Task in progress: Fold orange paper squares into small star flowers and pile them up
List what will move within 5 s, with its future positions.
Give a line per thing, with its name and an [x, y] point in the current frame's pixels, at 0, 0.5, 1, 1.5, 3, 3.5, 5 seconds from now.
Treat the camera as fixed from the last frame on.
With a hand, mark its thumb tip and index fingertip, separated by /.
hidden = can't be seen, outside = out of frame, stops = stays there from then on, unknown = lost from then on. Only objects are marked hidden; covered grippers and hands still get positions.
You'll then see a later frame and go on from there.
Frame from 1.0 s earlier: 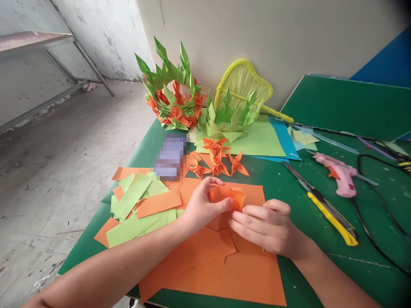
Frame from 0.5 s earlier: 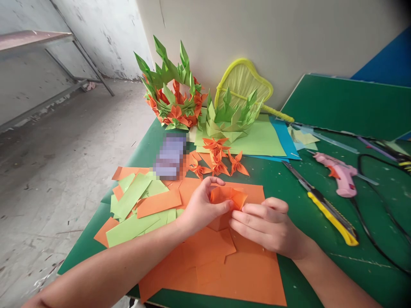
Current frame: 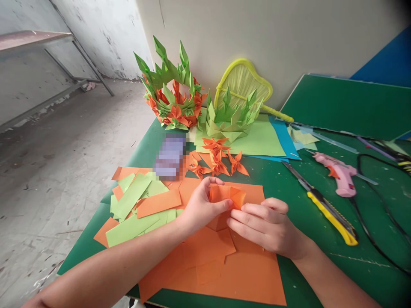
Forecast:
creased orange paper square: [228, 197] [229, 197] [227, 190] [229, 195] [237, 204] [236, 209] [240, 215]
left hand: [232, 200]/[221, 187] [233, 199]/[221, 186] [230, 192]/[216, 182] [235, 198]/[223, 186] [235, 198]/[228, 197] [233, 200]/[227, 204] [240, 206]/[233, 208]
right hand: [243, 217]/[232, 225] [237, 202]/[238, 206] [253, 199]/[250, 185] [238, 198]/[241, 205] [248, 194]/[248, 197] [246, 201]/[252, 208] [247, 197]/[249, 205]

